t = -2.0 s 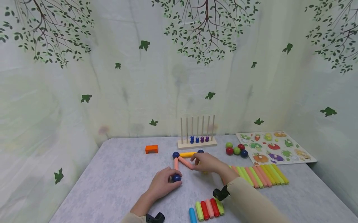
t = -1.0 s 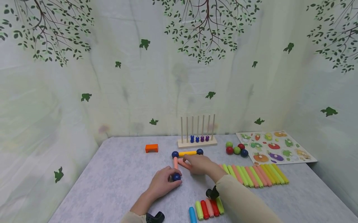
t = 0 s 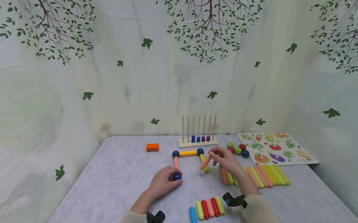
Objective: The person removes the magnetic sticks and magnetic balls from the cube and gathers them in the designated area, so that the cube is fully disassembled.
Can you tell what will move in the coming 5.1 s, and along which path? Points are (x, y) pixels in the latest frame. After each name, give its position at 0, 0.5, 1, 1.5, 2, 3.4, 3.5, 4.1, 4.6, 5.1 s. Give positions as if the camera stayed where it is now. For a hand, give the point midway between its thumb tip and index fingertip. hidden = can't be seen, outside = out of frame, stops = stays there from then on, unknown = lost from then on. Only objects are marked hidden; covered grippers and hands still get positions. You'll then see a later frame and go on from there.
pink magnetic stick: (206, 162) (221, 176) (225, 179) stops
yellow magnetic stick: (204, 162) (204, 162) (204, 162) (204, 162) (205, 165) (210, 166) (211, 169) (214, 171) (216, 174) (218, 174)
pink magnetic stick: (176, 163) (176, 163) (176, 163) (176, 163) (176, 163) (176, 163) (176, 163) (176, 163) (176, 163) (179, 170)
dark blue magnetic ball: (177, 177) (177, 177) (177, 177) (177, 177) (177, 177) (177, 177) (177, 177) (177, 177) (177, 177) (187, 183)
left hand: (178, 177) (178, 177) (177, 177) (178, 177) (178, 177) (177, 177) (177, 177) (177, 177) (178, 178) (184, 181)
right hand: (203, 153) (208, 161) (209, 164) (198, 165) (196, 170) (203, 166) stops

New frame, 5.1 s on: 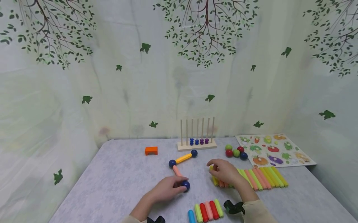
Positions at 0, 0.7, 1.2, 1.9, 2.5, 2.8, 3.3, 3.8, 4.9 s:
pink magnetic stick: (178, 173) (179, 176) (187, 181) (191, 184) stops
orange-yellow magnetic stick: (183, 159) (181, 159) (177, 165) (174, 169) stops
dark blue magnetic ball: (186, 186) (188, 188) (201, 183) (205, 180) (205, 178) (198, 176) (190, 177) (202, 161) hidden
dark blue magnetic ball: (172, 164) (171, 167) (173, 177) (176, 185) (176, 184) stops
dark blue magnetic ball: (194, 154) (190, 152) (180, 155) (173, 161) stops
left hand: (183, 184) (167, 170) (171, 179) (176, 187) stops
right hand: (203, 169) (183, 188) (193, 187) (193, 183) (194, 181) (198, 172) (184, 176) (194, 162) (204, 151)

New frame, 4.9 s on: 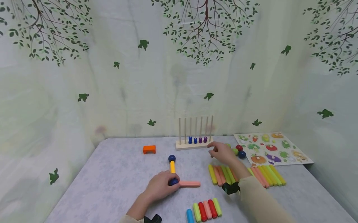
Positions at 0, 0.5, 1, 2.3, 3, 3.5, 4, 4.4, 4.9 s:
pink magnetic stick: (190, 183) (189, 183) (189, 181) (208, 176) (209, 175) stops
orange-yellow magnetic stick: (172, 168) (172, 168) (172, 168) (172, 168) (172, 168) (173, 168) (174, 168) (178, 174) (180, 182)
dark blue magnetic ball: (173, 181) (173, 181) (173, 181) (173, 181) (173, 181) (171, 180) (164, 178) stops
dark blue magnetic ball: (172, 159) (172, 159) (172, 159) (172, 159) (172, 159) (174, 157) (182, 159) (192, 170) (195, 182)
left hand: (175, 184) (175, 183) (175, 182) (174, 181) (174, 181) (169, 175) (163, 177) (163, 178) (167, 183)
right hand: (202, 149) (190, 177) (188, 182) (198, 162) (198, 169) (198, 168) (197, 167) (193, 173) (187, 184)

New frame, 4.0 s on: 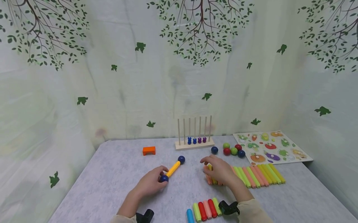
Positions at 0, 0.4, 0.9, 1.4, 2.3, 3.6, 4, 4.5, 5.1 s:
orange-yellow magnetic stick: (173, 169) (178, 174) (180, 183) (180, 186) (180, 185) (181, 186) (185, 188) (186, 188) (188, 184)
dark blue magnetic ball: (164, 179) (163, 178) (165, 180) (165, 181) (166, 181) (166, 182) (170, 183) (172, 185) (175, 184)
dark blue magnetic ball: (181, 160) (191, 170) (194, 182) (196, 187) (219, 152) stops
left hand: (163, 178) (163, 179) (167, 183) (169, 185) (169, 185) (169, 186) (173, 187) stops
right hand: (196, 167) (193, 174) (187, 184) (188, 190) (210, 152) (199, 169) (186, 191) (187, 192) (189, 185)

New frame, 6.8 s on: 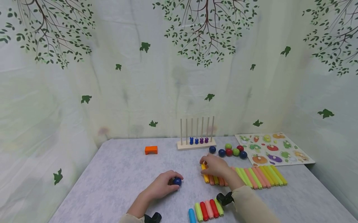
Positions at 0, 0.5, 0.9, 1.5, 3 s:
dark blue magnetic ball: (177, 181) (177, 181) (177, 180) (180, 178) (212, 154)
left hand: (177, 183) (177, 183) (176, 179) (171, 177) (169, 176)
right hand: (195, 169) (196, 173) (195, 170) (180, 175) (204, 154)

